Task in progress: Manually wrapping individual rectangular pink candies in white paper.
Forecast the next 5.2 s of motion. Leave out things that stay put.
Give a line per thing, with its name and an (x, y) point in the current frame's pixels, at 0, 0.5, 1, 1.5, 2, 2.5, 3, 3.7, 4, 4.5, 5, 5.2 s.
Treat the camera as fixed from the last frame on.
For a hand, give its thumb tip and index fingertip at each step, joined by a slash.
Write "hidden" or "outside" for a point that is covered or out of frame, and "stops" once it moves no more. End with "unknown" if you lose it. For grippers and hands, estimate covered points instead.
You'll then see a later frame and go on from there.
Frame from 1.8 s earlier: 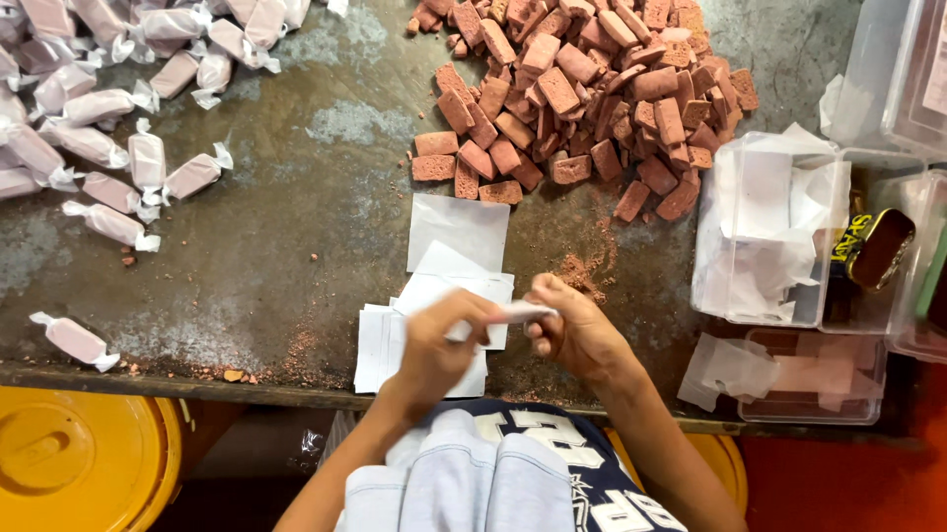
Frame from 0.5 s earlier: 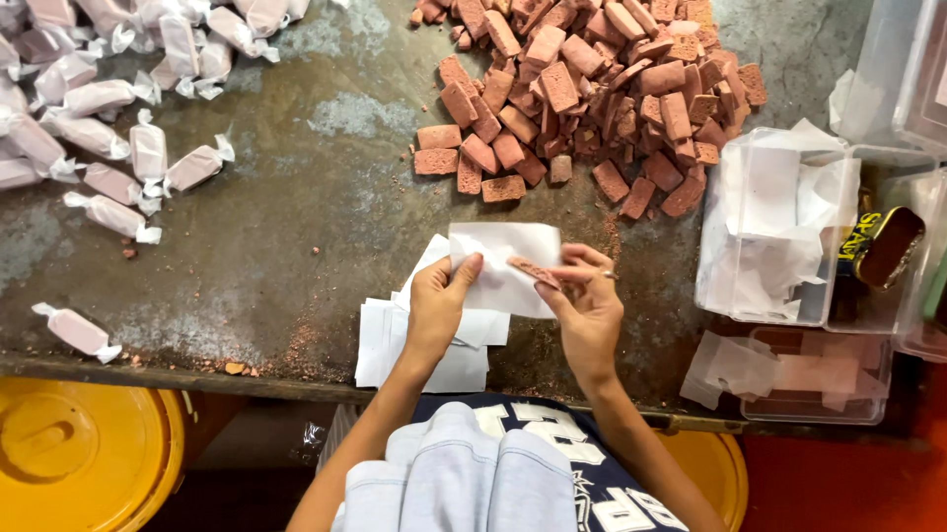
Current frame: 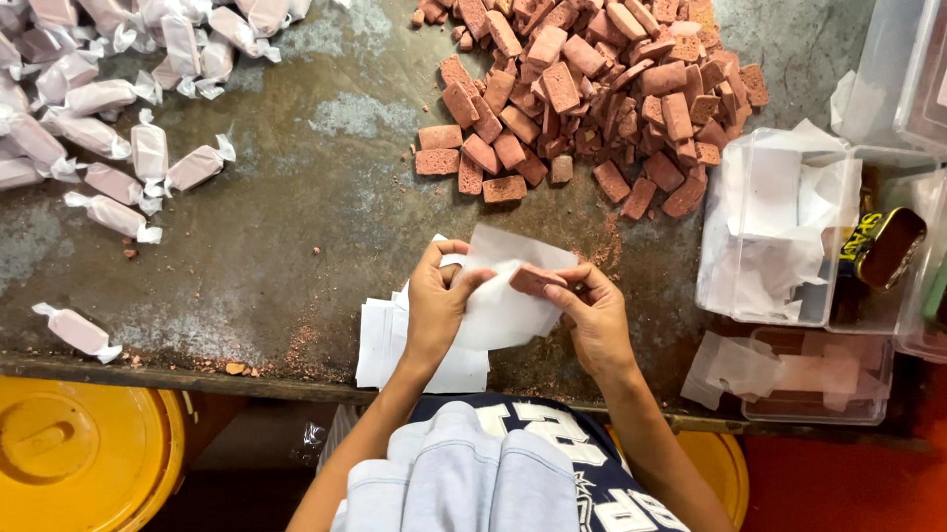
rectangular pink candy: (537, 281) (593, 276) (593, 306) (597, 306) (599, 308) (593, 299) (612, 304) (610, 309) (618, 309) (613, 309) (609, 316) (605, 322)
translucent white wrapping paper: (518, 273) (554, 273) (569, 291) (575, 286) (591, 293) (580, 283) (600, 286) (595, 291) (602, 301) (603, 304) (601, 308) (592, 312)
translucent white wrapping paper: (491, 322) (465, 242) (491, 236) stops
left hand: (493, 269)/(473, 252) (488, 265)/(428, 214) (578, 303)/(554, 268) (589, 322)/(558, 273) (586, 315)/(566, 262) (519, 304)/(517, 251) (611, 314)/(596, 310) (586, 317)/(563, 247) (598, 312)/(562, 242) (561, 306)/(565, 257) (591, 312)/(572, 312) (602, 320)/(572, 273)
right hand: (549, 285)/(559, 273) (593, 276)/(606, 266) (596, 314)/(607, 300) (600, 309)/(621, 253) (592, 304)/(591, 289) (600, 296)/(601, 284) (615, 321)/(622, 288) (626, 316)/(632, 304) (621, 310)/(660, 244) (618, 299)/(618, 288) (629, 355)/(643, 267) (608, 327)/(613, 293)

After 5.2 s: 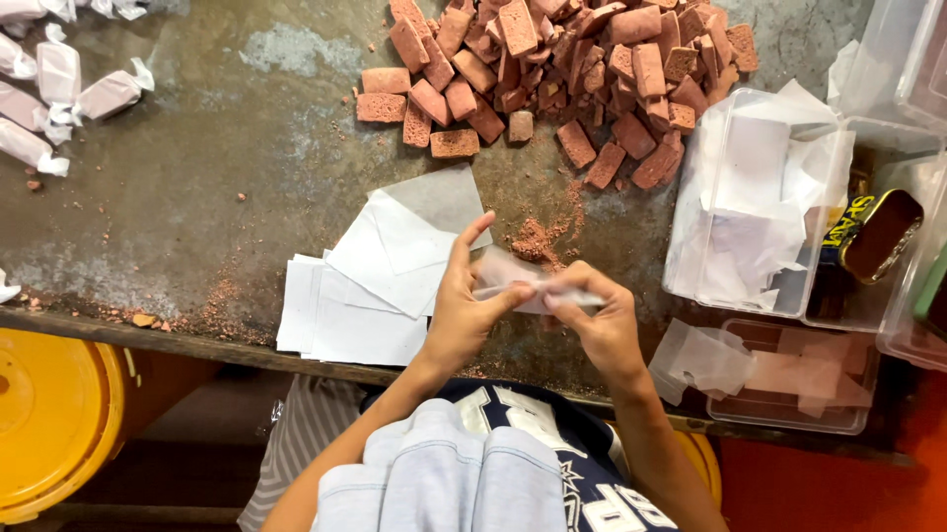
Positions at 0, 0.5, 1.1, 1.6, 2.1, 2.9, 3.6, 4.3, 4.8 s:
rectangular pink candy: (605, 164) (605, 164) (605, 164) (595, 188) (520, 266) (548, 270) (547, 283) (559, 307) hidden
translucent white wrapping paper: (440, 201) (440, 201) (440, 201) (433, 205) (512, 264) (548, 270) (548, 283) (556, 307) hidden
left hand: (538, 293)/(512, 240) (525, 315)/(530, 273) (482, 288)/(483, 299) (390, 206)/(381, 203) (520, 269)/(508, 223) (534, 285)/(530, 240) (549, 299)/(551, 266) (542, 320)/(523, 328) (385, 232)/(361, 229)
right hand: (547, 302)/(556, 265) (579, 286)/(585, 295) (563, 259)/(565, 258) (607, 201)/(614, 187) (547, 260)/(555, 240) (572, 265)/(563, 257) (576, 274)/(579, 271) (567, 270)/(587, 266) (566, 171)/(584, 140)

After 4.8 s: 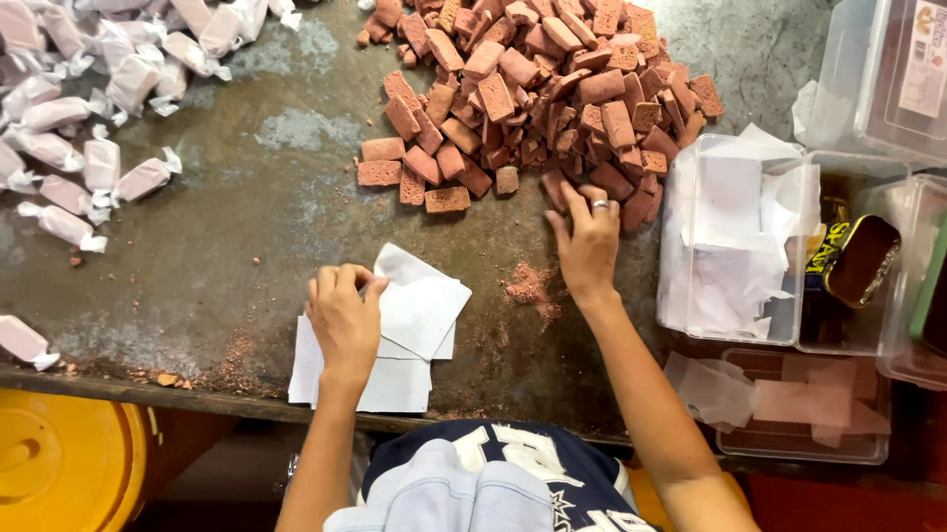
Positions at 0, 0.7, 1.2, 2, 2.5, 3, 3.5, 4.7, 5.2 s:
rectangular pink candy: (556, 188) (537, 265) (538, 271) (514, 293) (504, 297) (501, 301) (505, 304) (510, 309) (523, 327)
translucent white wrapping paper: (417, 299) (425, 260) (446, 259) (498, 287) (494, 303) (489, 308) (509, 295) (515, 307) (521, 327)
translucent white wrapping paper: hidden hidden hidden (465, 232) (498, 232) stops
left hand: (385, 282)/(363, 281) (385, 261)/(359, 228) (417, 264)/(392, 236) (453, 287)/(451, 286) (463, 293)/(462, 271) (482, 299)/(494, 280) (492, 303)/(479, 274) (506, 316)/(495, 315) (520, 335)/(515, 318)
right hand: (550, 215)/(564, 186) (549, 273)/(555, 264) (554, 275)/(558, 267) (534, 290)/(532, 282) (533, 275)/(532, 270) (518, 298)/(518, 294) (559, 310)/(532, 269) (538, 325)/(534, 298) (525, 335)/(533, 330)

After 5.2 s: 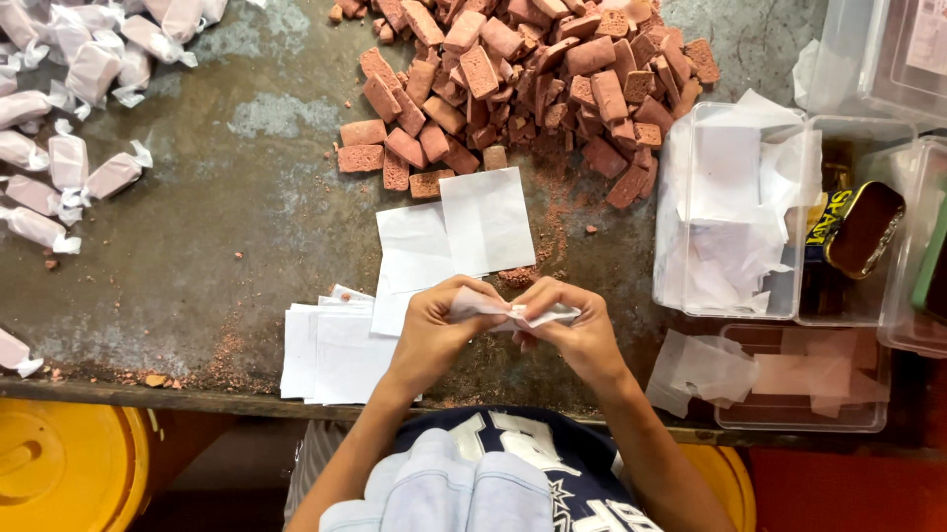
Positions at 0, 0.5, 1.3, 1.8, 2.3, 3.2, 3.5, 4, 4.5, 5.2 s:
rectangular pink candy: (512, 315) (513, 320) (412, 265) hidden hidden hidden hidden hidden hidden hidden
translucent white wrapping paper: (512, 313) (513, 320) (412, 265) hidden hidden hidden hidden hidden hidden hidden
translucent white wrapping paper: (487, 220) (487, 220) (487, 220) (468, 261) (456, 275) (389, 287) (375, 286) (341, 302) (416, 300) (488, 301)
rectangular pink candy: hidden hidden hidden hidden hidden hidden hidden (495, 209) (573, 257) (502, 313)
translucent white wrapping paper: hidden hidden hidden hidden (487, 303) (434, 278) stops
left hand: (510, 323)/(505, 304) (502, 341)/(508, 303) (413, 306)/(415, 306) (448, 267)/(424, 223) (416, 270)/(430, 273) (357, 284)/(358, 271) (343, 286)/(348, 276) (308, 308)/(309, 296) (405, 305)/(417, 294) (503, 304)/(509, 296)
right hand: (516, 322)/(524, 316) (541, 304)/(540, 305) (512, 248)/(526, 244) (500, 262)/(511, 243) (478, 289)/(498, 229) (507, 202)/(512, 183) (470, 174)/(485, 117) (539, 195)/(533, 182) (574, 263)/(560, 245) (514, 313)/(506, 312)

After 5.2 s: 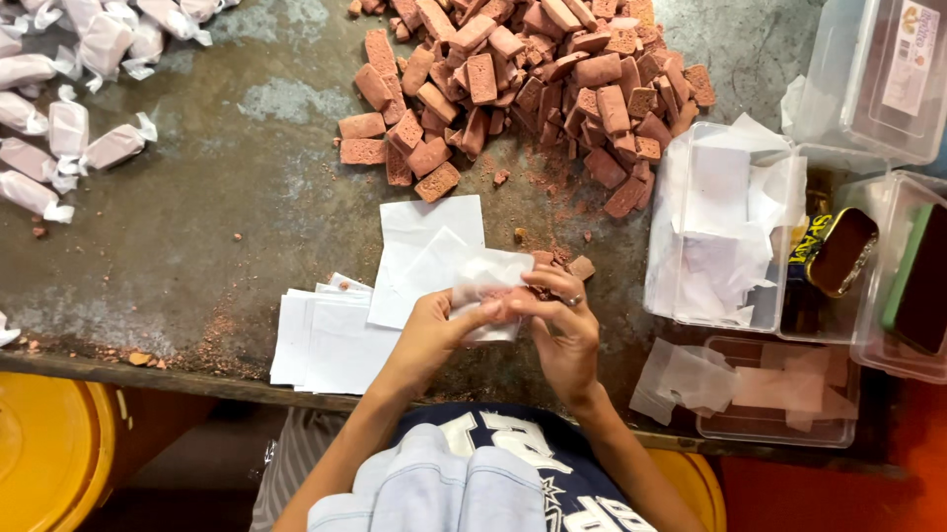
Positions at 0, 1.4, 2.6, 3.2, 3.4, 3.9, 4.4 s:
translucent white wrapping paper: (491, 293) (508, 301) (503, 309) (512, 310) (526, 294) (524, 314) (516, 303)
rectangular pink candy: (505, 304) (510, 308) (512, 316) (511, 313) (531, 308) (525, 317) (516, 312)
left hand: (506, 297)/(511, 291) (498, 296)/(502, 295) (503, 315)/(494, 280) (502, 314)/(489, 270) (453, 298)/(435, 250) (526, 337)/(528, 333) (519, 320)/(481, 254)
right hand: (516, 306)/(510, 303) (527, 316)/(527, 305) (514, 325)/(522, 300) (521, 320)/(527, 302) (540, 310)/(540, 299) (534, 338)/(536, 325) (524, 337)/(542, 264)

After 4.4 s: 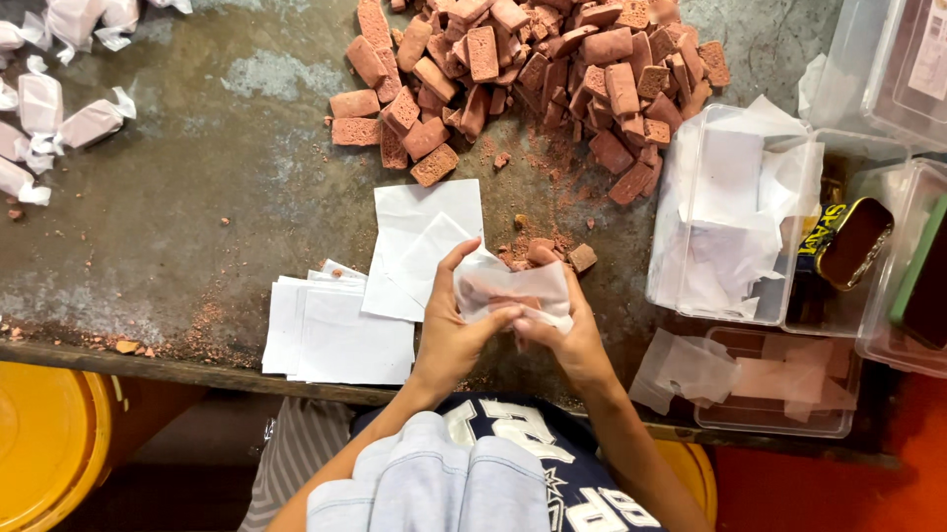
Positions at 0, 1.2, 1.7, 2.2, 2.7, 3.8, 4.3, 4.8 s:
translucent white wrapping paper: (513, 294) (509, 319) (519, 312) (514, 305) (527, 323) (534, 329) (199, 14) (199, 14)
rectangular pink candy: (513, 304) (509, 322) (519, 312) (514, 305) (527, 325) (534, 329) (199, 14) (199, 14)
translucent white wrapping paper: (436, 257) (436, 257) (436, 257) (436, 257) (436, 257) (436, 257) (453, 275) (409, 267)
left hand: (517, 313)/(478, 243) (510, 321)/(512, 303) (517, 336)/(519, 306) (524, 326)/(497, 264) (518, 326)/(532, 306) (524, 339)/(499, 347) (440, 259)/(412, 218) (387, 262)/(380, 265)
right hand: (522, 330)/(541, 254) (519, 321)/(520, 304) (542, 315)/(547, 306) (542, 313)/(561, 313) (549, 323)/(543, 310) (547, 300)/(567, 300) (531, 267)/(541, 233) (611, 282)/(607, 261)

